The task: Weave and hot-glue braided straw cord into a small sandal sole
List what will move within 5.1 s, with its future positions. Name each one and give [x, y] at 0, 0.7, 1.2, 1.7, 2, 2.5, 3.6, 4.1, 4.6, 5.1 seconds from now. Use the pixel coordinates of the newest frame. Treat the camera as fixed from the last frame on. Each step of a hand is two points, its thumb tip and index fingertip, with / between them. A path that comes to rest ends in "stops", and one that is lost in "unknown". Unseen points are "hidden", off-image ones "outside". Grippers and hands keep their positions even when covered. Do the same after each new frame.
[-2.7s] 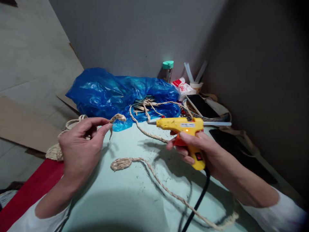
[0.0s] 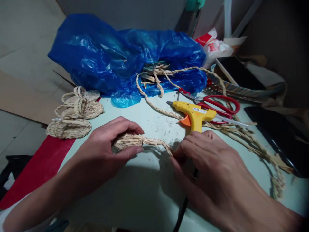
coiled straw sandal sole with cord tail: [128, 141] [130, 143] [131, 144] [130, 146] [130, 145] [132, 149] [137, 159] [131, 147] stops
short braided straw piece: [157, 142] [157, 145] [158, 146] [159, 148] [158, 147] [160, 150] [164, 153] [163, 143] [159, 146] [158, 147]
left hand: [141, 145]/[140, 137] [146, 144]/[144, 141] [150, 146]/[147, 145] [147, 147]/[146, 146] [144, 147]/[145, 145] [146, 149]/[146, 151] [153, 160]/[153, 170] [149, 148]/[147, 149] [153, 149]/[150, 150] [154, 146]/[151, 148]
right hand: [171, 158]/[177, 170] [182, 172]/[173, 173] [174, 159]/[174, 172] unknown

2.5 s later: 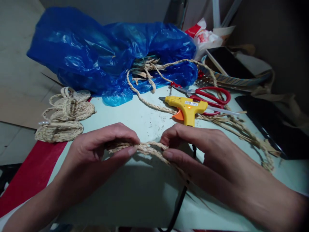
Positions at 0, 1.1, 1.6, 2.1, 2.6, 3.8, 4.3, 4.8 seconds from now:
coiled straw sandal sole with cord tail: [123, 146] [129, 156] [123, 145] [124, 146] [123, 146] [124, 147] [132, 153] [126, 151]
short braided straw piece: [152, 145] [156, 148] [155, 138] [151, 142] [150, 143] [155, 142] [154, 142] [157, 137]
left hand: [137, 146]/[138, 148] [145, 156]/[145, 166] [141, 144]/[140, 146] [145, 145]/[143, 146] [146, 142]/[144, 145] [144, 139]/[142, 141] [150, 152]/[149, 147] [142, 143]/[142, 142]
right hand: [170, 147]/[172, 159] [167, 140]/[167, 151] [170, 137]/[163, 130] unknown

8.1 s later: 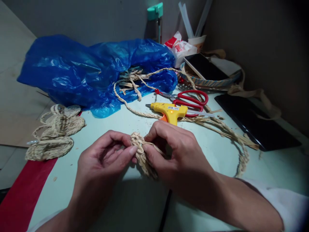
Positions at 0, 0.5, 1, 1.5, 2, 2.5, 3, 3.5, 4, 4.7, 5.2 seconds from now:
coiled straw sandal sole with cord tail: [143, 157] [140, 152] [141, 152] [140, 153] [139, 152] [139, 148] [130, 139] [129, 147] [131, 147] [158, 125] [165, 120]
left hand: [136, 146]/[129, 147] [137, 146]/[121, 142] [136, 142]/[127, 130] [137, 141]/[134, 139] [137, 140]/[131, 137] [134, 136]/[128, 133] [113, 130]/[120, 127] [117, 143]/[112, 142] [122, 138]/[123, 142] [88, 117]/[90, 115] [116, 127]/[120, 135]
right hand: [149, 144]/[153, 150] [147, 144]/[146, 153] [147, 144]/[142, 148] [151, 152]/[140, 158] [153, 156]/[136, 156] [140, 157]/[133, 146] [148, 154]/[134, 146] [153, 161]/[130, 148] [151, 167]/[129, 151] [155, 130]/[152, 122] [161, 127]/[157, 111]

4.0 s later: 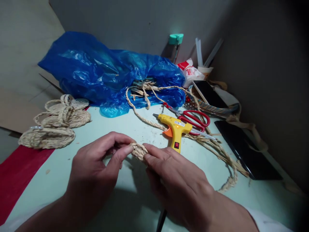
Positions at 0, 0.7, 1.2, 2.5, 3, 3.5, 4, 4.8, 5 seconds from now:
coiled straw sandal sole with cord tail: [141, 153] [169, 137] [184, 135] [181, 134] [179, 136] [177, 139] [177, 142] [154, 146] [150, 146]
left hand: [133, 143]/[133, 146] [106, 116]/[108, 114] [130, 131]/[129, 139] [137, 142]/[119, 162] [144, 153]/[146, 165] [137, 149]/[119, 172] [150, 146]/[155, 146] [157, 138]/[160, 129] [154, 138]/[158, 133]
right hand: [154, 176]/[141, 156] [167, 141]/[164, 133] [178, 141]/[180, 127] [177, 143]/[177, 124] [173, 143]/[173, 125] [171, 147]/[173, 128] [169, 147]/[173, 128] [168, 154]/[157, 141] [168, 153]/[153, 141]

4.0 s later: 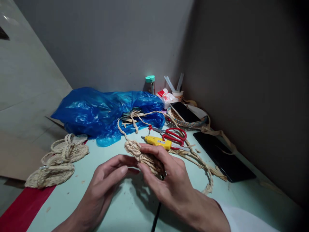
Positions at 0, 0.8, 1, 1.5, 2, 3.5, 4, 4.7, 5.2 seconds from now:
coiled straw sandal sole with cord tail: [145, 159] [132, 165] [130, 165] [129, 161] [129, 166] [118, 154] [122, 160] [127, 165] [130, 169]
left hand: [130, 166]/[134, 165] [135, 158]/[138, 151] [133, 159]/[138, 154] [131, 157]/[134, 149] [130, 155]/[134, 152] [118, 145]/[121, 144] [121, 150]/[128, 145] [131, 156]/[133, 153] [134, 159]/[137, 154]
right hand: [142, 164]/[140, 149] [141, 169]/[129, 160] [142, 169]/[129, 161] [137, 172]/[128, 156] [150, 159]/[139, 156] [132, 202]/[137, 204] [141, 146]/[134, 150] [134, 161]/[130, 157] [140, 163]/[135, 169]

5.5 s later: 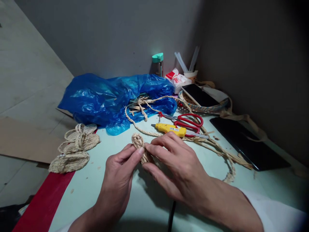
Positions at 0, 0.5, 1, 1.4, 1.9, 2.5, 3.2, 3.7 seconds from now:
coiled straw sandal sole with cord tail: [143, 152] [146, 148] [154, 146] [153, 157] [154, 159] [158, 165] [150, 150] [151, 160]
left hand: [149, 149]/[149, 147] [149, 147]/[149, 146] [137, 143]/[136, 131] [146, 160]/[146, 143] [145, 160]/[148, 154] [148, 167]/[154, 164] [146, 147]/[147, 142] [148, 151]/[151, 146]
right hand: [147, 162]/[145, 157] [150, 159]/[144, 145] [159, 153]/[149, 139] [160, 164]/[146, 150] [161, 167]/[151, 151] [164, 172]/[154, 166] [157, 161]/[153, 155] [156, 153]/[155, 145]

